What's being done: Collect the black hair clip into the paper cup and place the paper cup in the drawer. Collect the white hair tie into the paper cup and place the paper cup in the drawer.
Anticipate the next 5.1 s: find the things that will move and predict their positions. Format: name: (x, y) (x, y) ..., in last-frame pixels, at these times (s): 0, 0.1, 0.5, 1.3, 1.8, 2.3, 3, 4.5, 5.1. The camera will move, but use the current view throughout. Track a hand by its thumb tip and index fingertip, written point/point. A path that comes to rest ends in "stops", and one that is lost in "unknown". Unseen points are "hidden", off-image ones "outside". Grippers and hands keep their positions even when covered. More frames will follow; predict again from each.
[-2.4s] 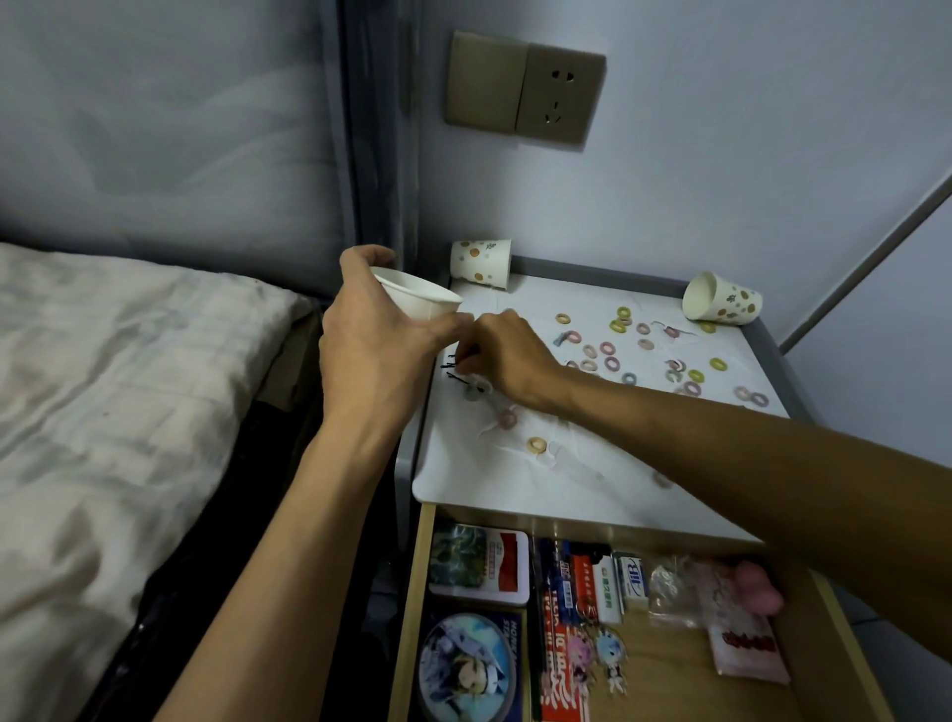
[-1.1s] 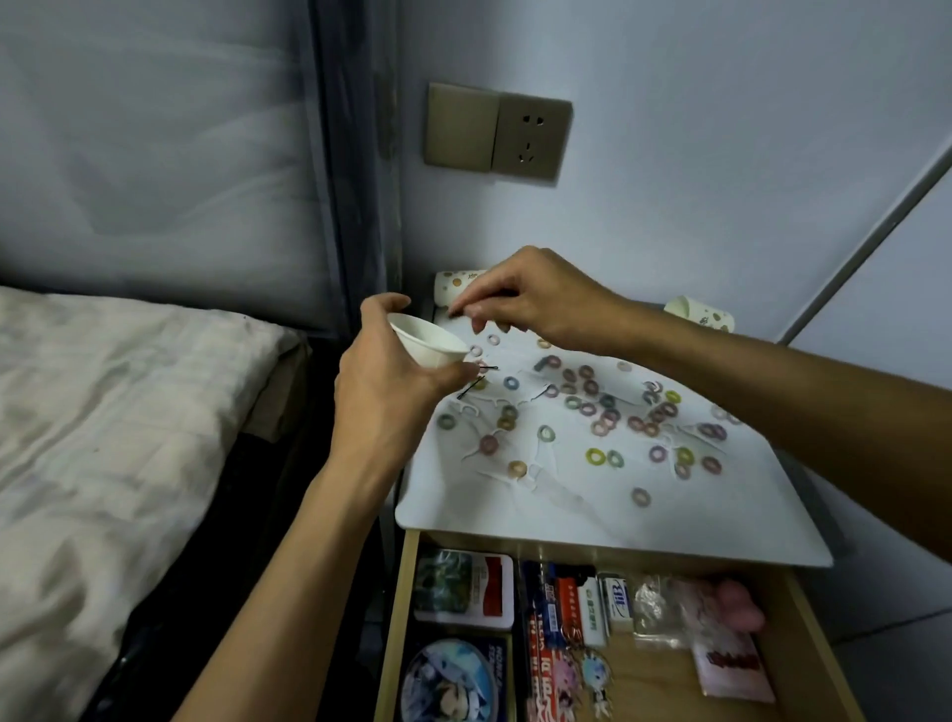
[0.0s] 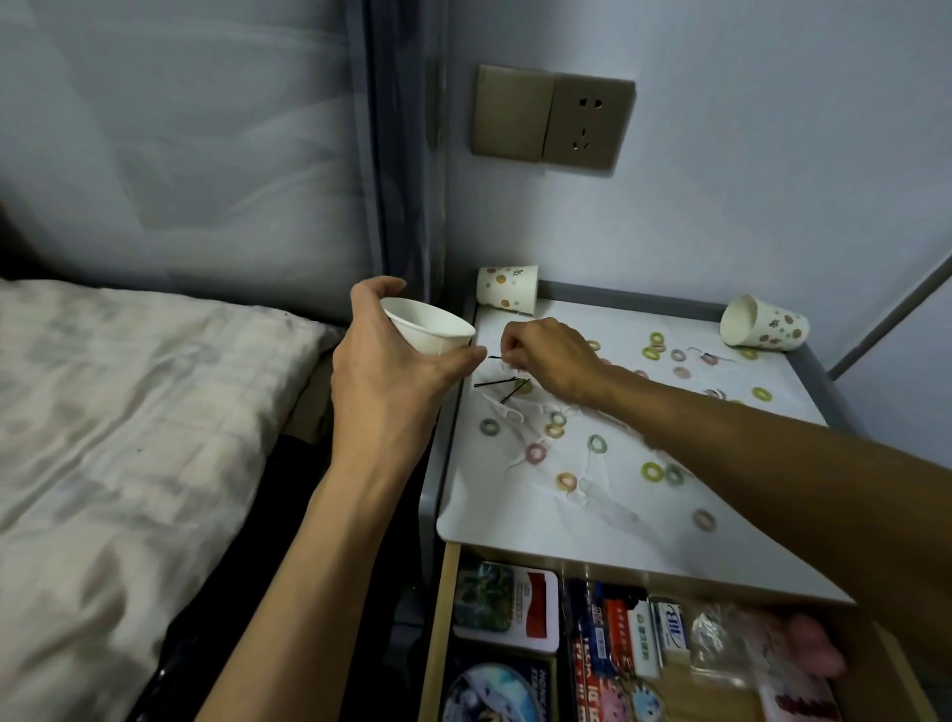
patterned paper cup: (427, 329) (428, 330) (431, 327) (445, 331) (540, 374) (749, 492) (898, 702) outside outside
patterned paper cup: (763, 325) (763, 325) (763, 325) (763, 325) (763, 325) (763, 325) (763, 325) (763, 325) (737, 317)
bunch of black hair clips: (498, 381) (488, 383) (494, 364) (512, 370) (577, 332) (782, 518) (918, 721) outside outside
left hand: (483, 344)/(402, 278) (483, 342)/(401, 278) (489, 342)/(404, 275) (502, 346)/(423, 277) (600, 407)/(529, 315) (791, 556)/(723, 402) (862, 680)/(844, 681) (697, 464)/(693, 453) (619, 408)/(608, 384)
right hand: (512, 362)/(507, 367) (503, 375)/(498, 377) (504, 363)/(506, 369) (522, 374)/(523, 375) (577, 332)/(563, 326) (753, 443)/(742, 412) (921, 668)/(890, 668) (819, 547)/(763, 503) (751, 339)/(758, 325)

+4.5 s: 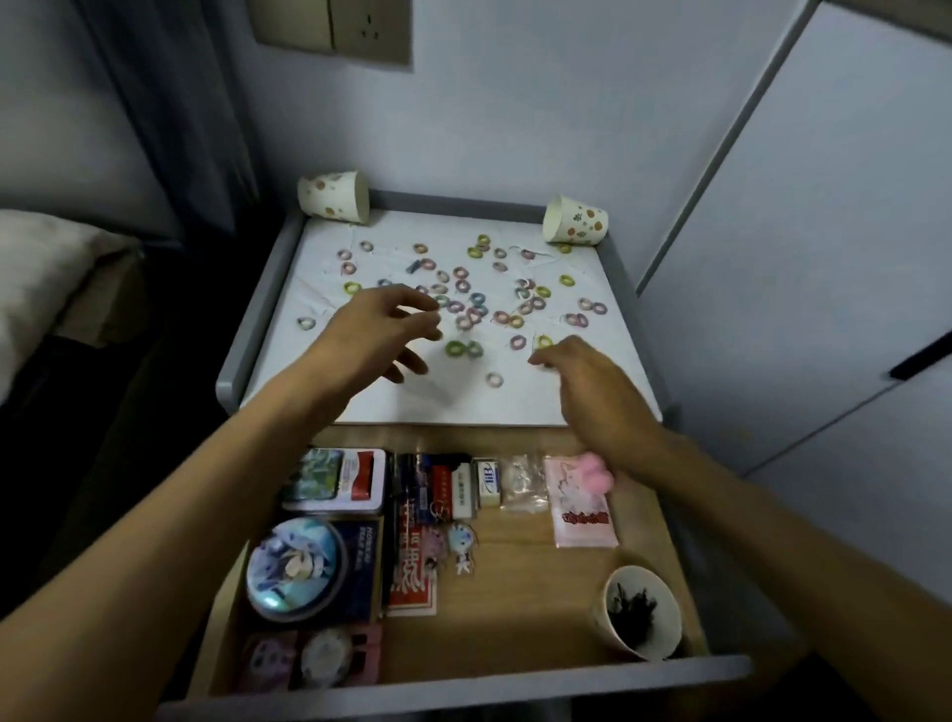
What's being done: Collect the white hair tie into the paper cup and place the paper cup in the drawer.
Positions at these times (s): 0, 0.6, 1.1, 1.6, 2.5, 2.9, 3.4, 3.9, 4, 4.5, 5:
patterned paper cup: (576, 222) (551, 216) (512, 217) (442, 311) (443, 305) (444, 304) (450, 315) (455, 325) (455, 326) (457, 339) (459, 334)
white floss pick: hidden hidden hidden (529, 344) (529, 344) (529, 344) (531, 342) (548, 334) (563, 319) (477, 338) hidden
left hand: (435, 312)/(441, 307) (390, 280)/(388, 263) (442, 309)/(404, 238) (467, 344)/(426, 241) (467, 332)/(421, 234) (471, 332)/(426, 234) (473, 348)/(440, 244) (471, 361)/(448, 254) (471, 361)/(449, 256) (476, 376)/(459, 267) (478, 370)/(460, 267)
right hand: (566, 382)/(529, 355) (552, 230)/(561, 219) (548, 239)/(528, 231) (585, 306)/(566, 292) (541, 325)/(541, 314) (544, 316)/(542, 298) (516, 344)/(546, 359) (553, 334)/(566, 340) (556, 323)/(568, 329) (484, 331)/(474, 326) (472, 313)/(466, 297)

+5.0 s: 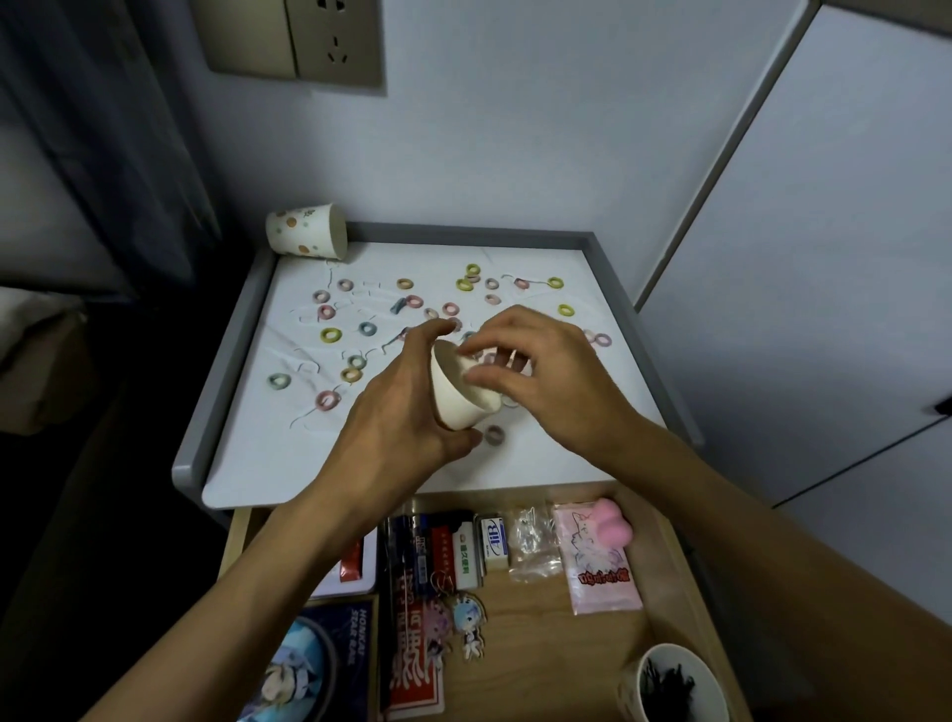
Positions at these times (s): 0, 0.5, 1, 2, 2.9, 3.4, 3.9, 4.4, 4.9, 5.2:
patterned paper cup: (458, 390) (430, 362) (408, 344) (400, 332) (397, 330) (394, 329) (419, 347) (409, 332) stops
bunch of white floss picks: (521, 280) (521, 280) (515, 282) (525, 314) (498, 297) (497, 266) (429, 291) hidden hidden hidden
left hand: (483, 437)/(456, 320) (472, 397)/(419, 303) (453, 380)/(395, 288) (450, 362)/(386, 279) (448, 357)/(382, 273) (446, 357)/(379, 273) (466, 381)/(408, 277) (455, 369)/(390, 269) (457, 372)/(398, 277) (461, 373)/(403, 278)
right hand: (472, 370)/(465, 351) (515, 312)/(511, 297) (517, 295)/(527, 280) (525, 310)/(554, 299) (507, 304)/(512, 299) (500, 273)/(505, 275) (419, 324)/(393, 311) (570, 327)/(583, 312) (596, 310)/(596, 309) (592, 305)/(591, 306)

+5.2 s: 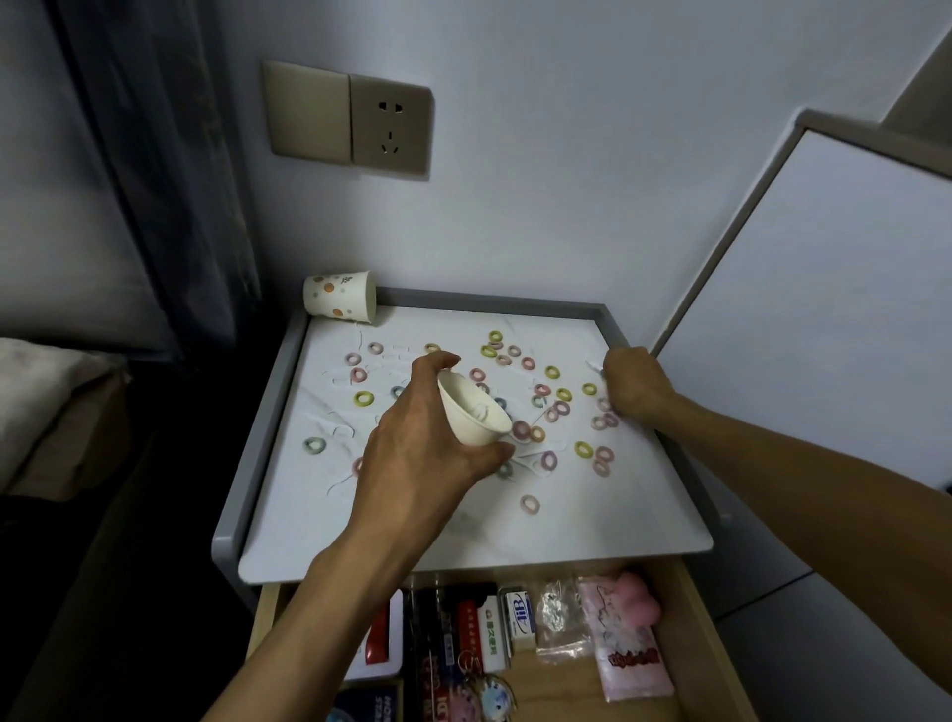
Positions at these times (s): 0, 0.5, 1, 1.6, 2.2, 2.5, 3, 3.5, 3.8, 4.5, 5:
patterned paper cup: (472, 411) (456, 408) (456, 403) (452, 401) (464, 403) (453, 399) (456, 400) (463, 404) (461, 403) (469, 414) (455, 404)
bunch of white floss picks: (595, 368) (521, 375) (521, 374) (552, 342) (543, 386) (542, 362) (547, 379) (551, 388) (541, 382) hidden hidden
left hand: (516, 450)/(461, 356) (500, 447)/(443, 352) (505, 437)/(442, 345) (504, 432)/(439, 343) (508, 437)/(450, 350) (504, 431)/(440, 344) (507, 432)/(444, 344) (511, 438)/(450, 349) (507, 435)/(449, 348) (514, 451)/(456, 352) (501, 442)/(441, 348)
right hand: (611, 376)/(610, 376) (525, 373)/(530, 368) (535, 372)/(533, 371) (553, 349)/(549, 345) (543, 392)/(549, 386) (541, 371)/(549, 370) (549, 391)/(553, 382) (550, 395)/(553, 387) (550, 381)/(563, 386) (508, 362)/(499, 362) (546, 410)/(557, 412)

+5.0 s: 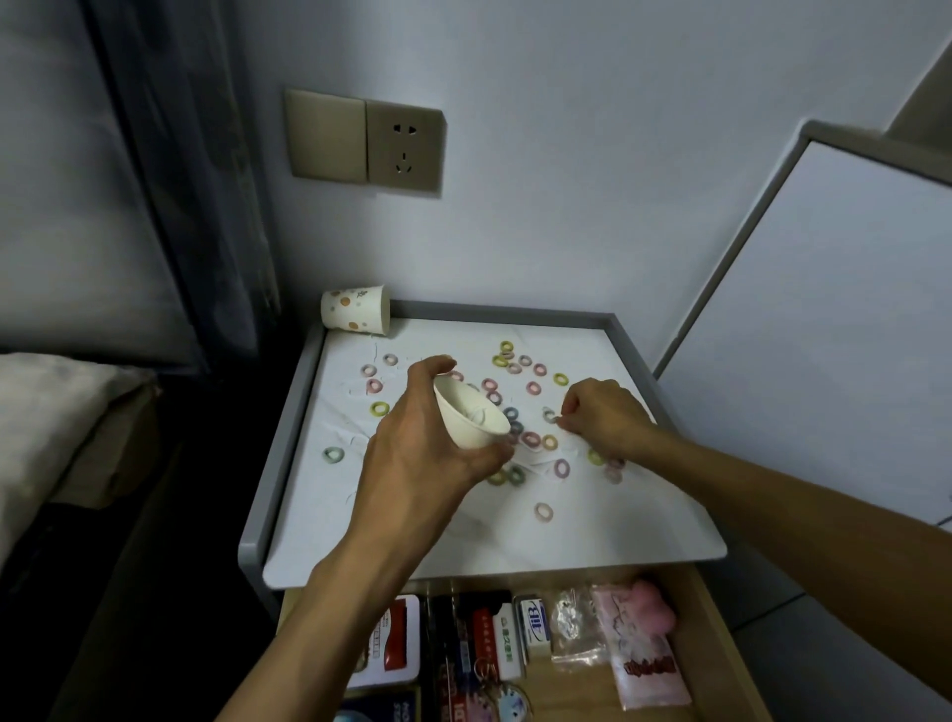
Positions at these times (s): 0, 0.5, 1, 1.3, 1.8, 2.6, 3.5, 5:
patterned paper cup: (470, 414) (463, 410) (459, 411) (456, 408) (454, 411) (444, 409) (443, 406) (425, 392)
bunch of white floss picks: (556, 415) (546, 449) (557, 440) (528, 439) (541, 468) (526, 442) hidden hidden
left hand: (515, 450)/(456, 359) (514, 445)/(449, 356) (513, 443)/(446, 355) (506, 442)/(441, 356) (506, 442)/(440, 358) (495, 439)/(430, 354) (494, 439)/(428, 352) (482, 416)/(409, 336)
right hand: (558, 419)/(568, 421) (554, 460)/(552, 448) (569, 445)/(574, 434) (533, 457)/(538, 438) (543, 465)/(558, 457) (532, 446)/(538, 446) (511, 436)/(511, 405) (524, 417)/(522, 400)

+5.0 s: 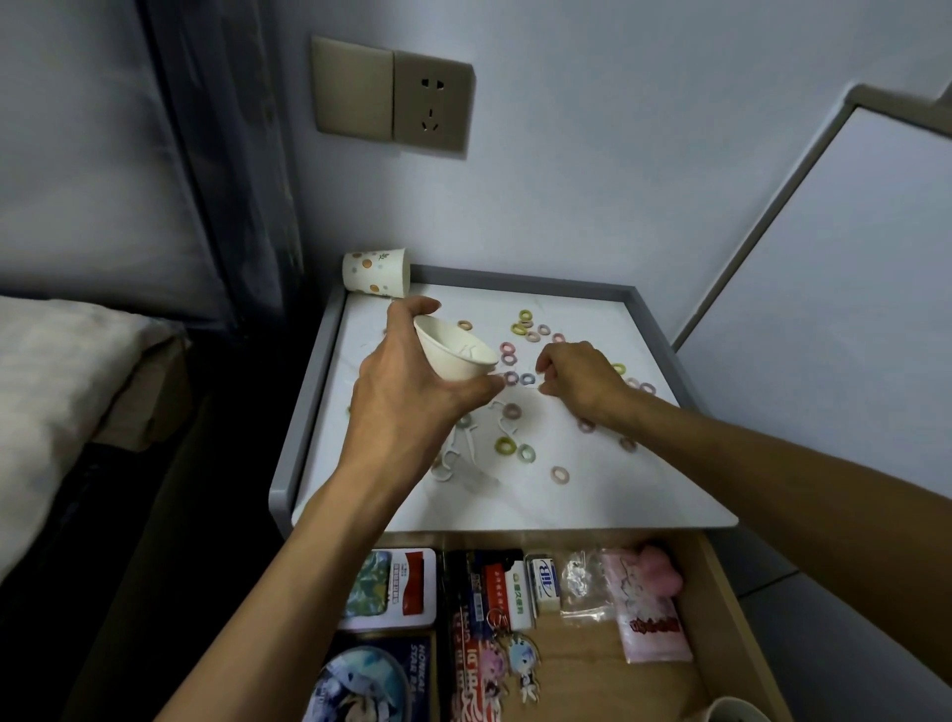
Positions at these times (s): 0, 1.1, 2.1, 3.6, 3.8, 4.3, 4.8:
patterned paper cup: (454, 350) (424, 338) (407, 335) (418, 341) (412, 338) (404, 335) (384, 330)
bunch of white floss picks: (531, 386) (515, 358) (497, 368) hidden hidden hidden hidden
white floss pick: (504, 429) (504, 429) (504, 429) (504, 429) (504, 429) (492, 414) (466, 392)
left hand: (510, 375)/(439, 294) (479, 360)/(406, 284) (463, 356)/(390, 281) (469, 365)/(400, 289) (465, 363)/(394, 285) (457, 355)/(382, 281) (437, 351)/(362, 279)
right hand: (543, 384)/(541, 368) (531, 355)/(520, 349) (515, 369)/(515, 368) (482, 343)/(486, 350) (507, 436)/(535, 430) (500, 407)/(501, 405) (478, 385)/(482, 381)

